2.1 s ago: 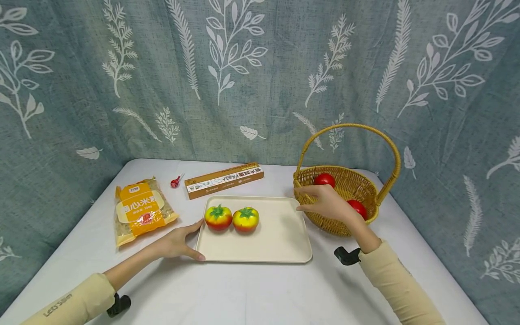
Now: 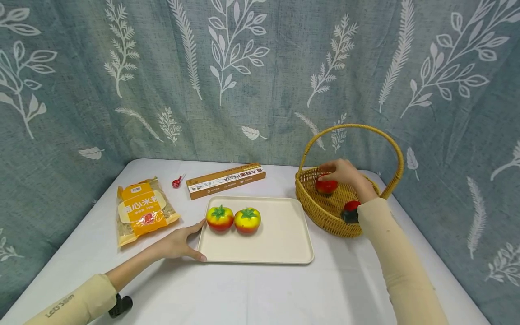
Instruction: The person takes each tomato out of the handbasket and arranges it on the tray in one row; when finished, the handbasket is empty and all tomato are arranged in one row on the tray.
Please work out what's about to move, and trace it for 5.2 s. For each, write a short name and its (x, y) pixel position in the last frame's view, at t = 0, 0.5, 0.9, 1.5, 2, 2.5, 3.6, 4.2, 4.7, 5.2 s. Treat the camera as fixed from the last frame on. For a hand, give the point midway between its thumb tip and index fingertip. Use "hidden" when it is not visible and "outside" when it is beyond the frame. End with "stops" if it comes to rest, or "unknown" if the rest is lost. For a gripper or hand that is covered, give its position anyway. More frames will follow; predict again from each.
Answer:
red and yellow tomato: (327, 184) (327, 184) (326, 184) (327, 183) (328, 183) (330, 182) (330, 174) (329, 175) (326, 178) (322, 182)
right hand: (322, 173) (324, 175) (325, 175) (326, 177) (328, 179) (332, 176) (334, 169) (334, 170) (333, 174) (329, 179)

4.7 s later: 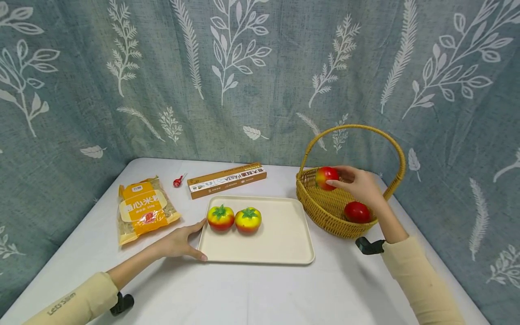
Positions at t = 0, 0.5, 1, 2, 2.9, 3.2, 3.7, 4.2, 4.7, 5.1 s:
red and yellow tomato: (327, 179) (323, 183) (315, 187) (289, 212) (278, 220) (279, 221) (285, 224) (288, 226) (292, 227) (287, 224)
right hand: (335, 174) (330, 179) (324, 185) (298, 206) (287, 213) (288, 215) (294, 219) (298, 222) (303, 225) (299, 224)

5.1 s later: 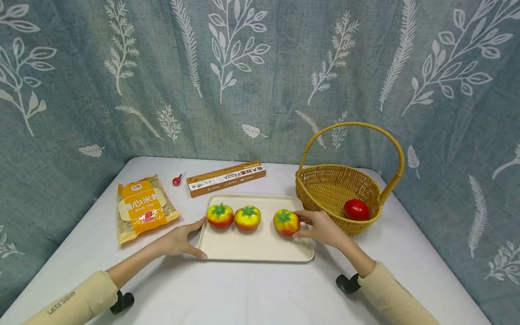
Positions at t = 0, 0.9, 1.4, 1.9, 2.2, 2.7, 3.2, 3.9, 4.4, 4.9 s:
red and yellow tomato: (287, 222) (275, 218) stops
right hand: (298, 222) (286, 219) (284, 222) (286, 218) (285, 219) (287, 216) (293, 208) (311, 200) (322, 198) (334, 198)

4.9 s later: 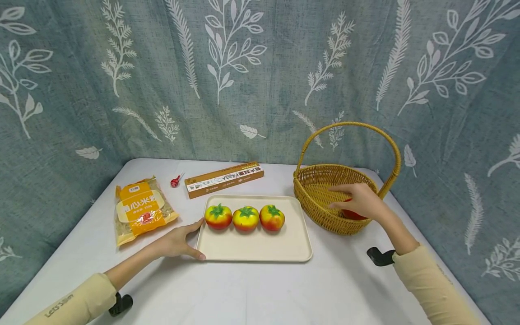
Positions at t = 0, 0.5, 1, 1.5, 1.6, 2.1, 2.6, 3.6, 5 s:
red and yellow tomato: (353, 210) (353, 210) (353, 210) (353, 210) (353, 210) (353, 210) (354, 208) (354, 198) (349, 189)
right hand: (332, 197) (341, 199) (346, 199) (345, 197) (345, 197) (346, 198) (349, 202) (348, 192) (350, 183)

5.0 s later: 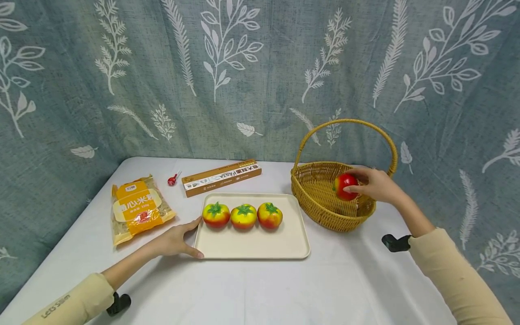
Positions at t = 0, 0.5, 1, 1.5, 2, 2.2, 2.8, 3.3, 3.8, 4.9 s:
red and yellow tomato: (346, 187) (340, 189) (331, 192) (321, 199) (307, 210) (302, 216) (296, 223) (299, 225) (296, 222) (295, 222)
right hand: (347, 180) (345, 182) (337, 186) (328, 193) (314, 205) (309, 210) (302, 217) (306, 220) (304, 218) (299, 217)

